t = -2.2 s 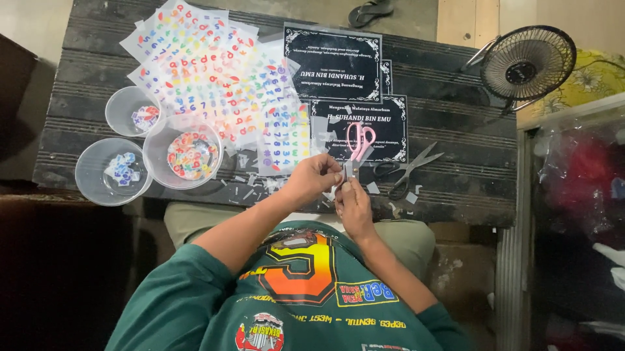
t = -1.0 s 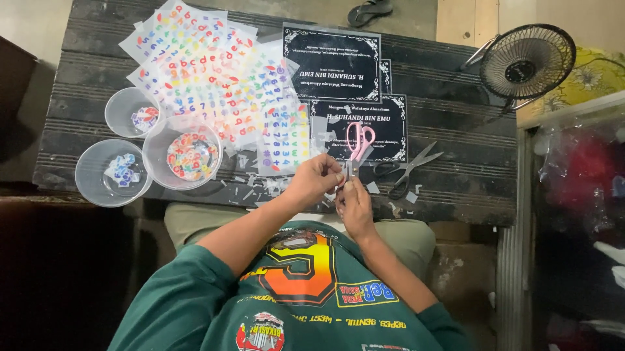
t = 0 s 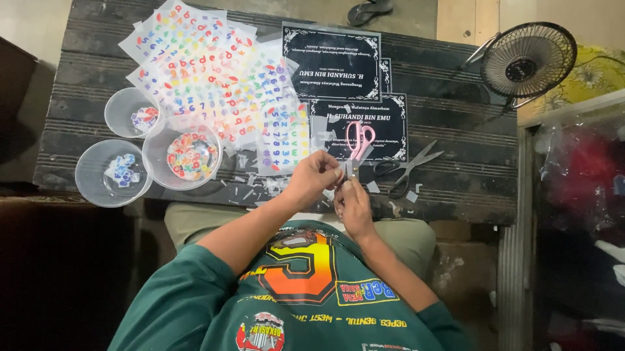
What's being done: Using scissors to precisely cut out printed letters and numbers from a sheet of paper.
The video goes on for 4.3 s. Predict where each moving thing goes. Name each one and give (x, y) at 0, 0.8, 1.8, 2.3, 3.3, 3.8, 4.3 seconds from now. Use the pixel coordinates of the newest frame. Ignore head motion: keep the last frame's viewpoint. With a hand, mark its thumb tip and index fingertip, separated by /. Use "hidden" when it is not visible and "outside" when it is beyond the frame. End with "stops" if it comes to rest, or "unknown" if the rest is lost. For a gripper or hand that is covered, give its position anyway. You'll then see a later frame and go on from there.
small red letter cutout: (342, 171) (342, 175) (337, 166) (324, 155) (339, 175) stops
left hand: (338, 173)/(338, 167) (338, 177)/(339, 172) (333, 168)/(333, 164) (321, 156)/(320, 153) (337, 179)/(338, 173) stops

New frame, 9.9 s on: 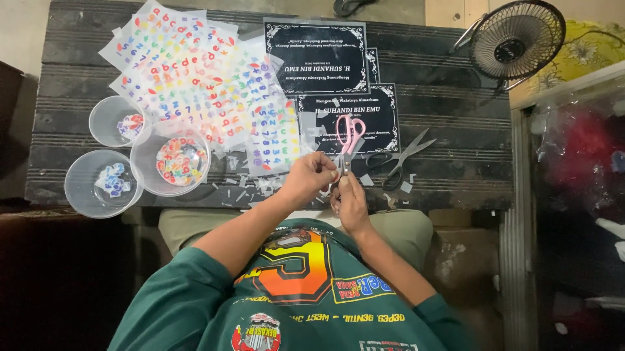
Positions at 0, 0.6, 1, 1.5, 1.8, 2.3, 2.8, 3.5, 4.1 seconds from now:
small metal snips: (341, 175) (342, 177) (345, 176) (359, 172) (355, 171) (354, 170) (330, 184) (332, 178) (333, 177)
small red letter cutout: (337, 173) (335, 173) (327, 174) (334, 177) (331, 173) (331, 171) (325, 163) (329, 165) (330, 165)
left hand: (335, 174)/(335, 170) (330, 173)/(331, 168) (324, 173)/(328, 167) (331, 187)/(329, 182) (329, 173)/(330, 175) (330, 169)/(329, 172) (321, 158)/(324, 165) (326, 162)/(328, 169) (326, 162)/(329, 168)
right hand: (346, 176)/(333, 192) (347, 172)/(334, 188) (347, 174)/(337, 172) (338, 175)/(346, 168) (333, 177)/(342, 170) (334, 177)/(343, 172) (334, 177)/(322, 198) (337, 175)/(326, 196) (337, 175)/(328, 195)

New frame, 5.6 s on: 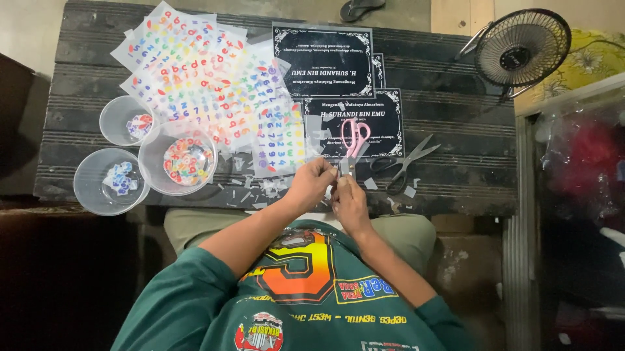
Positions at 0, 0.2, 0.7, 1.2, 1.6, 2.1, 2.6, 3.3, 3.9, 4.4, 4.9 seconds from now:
small metal snips: (339, 179) (343, 180) (336, 183) (336, 181) (336, 181) (335, 182) (355, 195) (359, 205) (352, 188) (339, 172) (340, 169)
small red letter cutout: (336, 171) (333, 170) (328, 167) (332, 171) (332, 171) hidden hidden hidden (318, 167) (323, 174) (324, 176)
left hand: (331, 169)/(333, 175) (328, 169)/(330, 175) (325, 164)/(327, 171) (331, 172)/(333, 178) (330, 171)/(332, 176) (322, 165)/(323, 160) (302, 179)/(303, 173) (317, 170)/(316, 167) (314, 169)/(312, 167) (321, 182)/(320, 177) (321, 184)/(322, 178)
right hand: (344, 176)/(333, 195) (351, 173)/(336, 190) (341, 177)/(328, 196) (342, 179)/(332, 200) (344, 177)/(334, 198) (339, 181)/(326, 192) (362, 186)/(348, 191) (366, 190)/(355, 195) (347, 189)/(343, 192) (325, 172)/(325, 170) (325, 176)/(326, 174)

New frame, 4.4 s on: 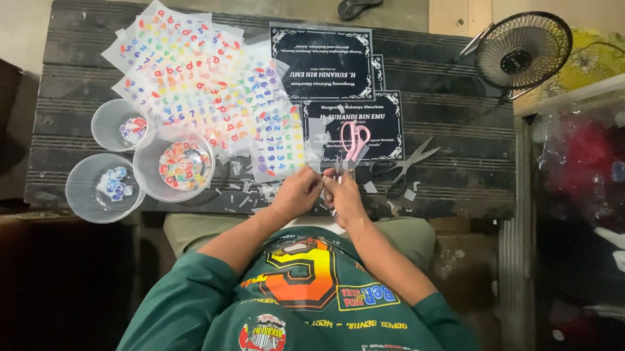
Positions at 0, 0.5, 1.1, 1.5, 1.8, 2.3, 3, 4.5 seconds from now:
small metal snips: (339, 177) (340, 175) (349, 175) (356, 173) (355, 173) (357, 174) (336, 181) (331, 182)
small red letter cutout: (322, 179) (324, 182) (326, 177) (331, 179) (332, 176) (336, 173) (331, 170) (328, 174)
left hand: (321, 187)/(319, 182) (321, 190)/(321, 183) (324, 181)/(324, 182) (317, 175)/(319, 175) (328, 173)/(330, 174) (336, 174)/(333, 170) (327, 171)/(328, 174) (327, 174)/(327, 177)
right hand: (325, 178)/(324, 175) (325, 182)/(326, 180) (331, 180)/(334, 178) (340, 175)/(340, 177) (337, 177)/(342, 178) (341, 175)/(344, 174) (338, 177)/(328, 198) (336, 181)/(330, 199)

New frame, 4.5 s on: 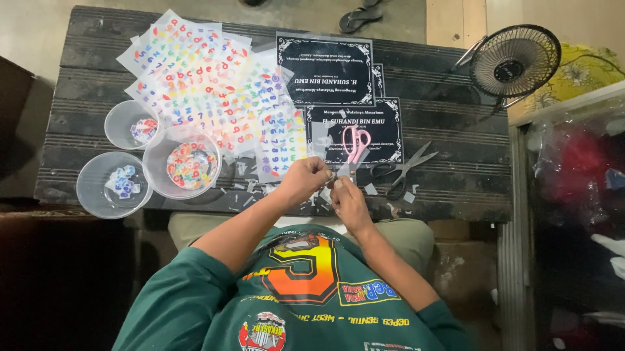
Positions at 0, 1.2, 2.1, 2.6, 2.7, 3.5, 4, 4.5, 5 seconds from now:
small metal snips: (334, 181) (339, 188) (352, 209) (365, 218) (364, 221) (365, 200) (360, 206) (364, 206) (363, 188)
small red letter cutout: (331, 174) (321, 173) (167, 137) hidden hidden hidden hidden hidden hidden
sheet of printed letters and numbers: (281, 144) (281, 144) (281, 144) (281, 144) (281, 144) (281, 144) (280, 141) (270, 133) (314, 142)
left hand: (329, 173)/(330, 177) (320, 175)/(319, 180) (164, 139)/(166, 138) (127, 149)/(119, 137) (153, 158)/(143, 146) (275, 167)/(257, 152) (265, 166)/(259, 165) (250, 159)/(247, 151) (290, 184)/(288, 170)
right hand: (338, 181)/(332, 198) (345, 182)/(332, 189) (352, 188)/(351, 190) (366, 198)/(365, 200) (363, 199)/(364, 199) (361, 194)/(359, 191) (357, 197)/(355, 195) (357, 202)/(356, 198) (359, 180)/(350, 179)

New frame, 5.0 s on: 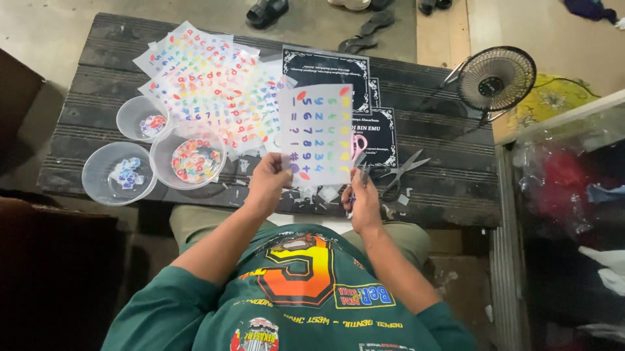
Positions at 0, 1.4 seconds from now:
small metal snips: (359, 181) (363, 195)
sheet of printed letters and numbers: (315, 135) (322, 165)
left hand: (291, 174)/(289, 161) (306, 192)/(307, 179)
right hand: (356, 173)/(347, 174) (347, 194)/(348, 192)

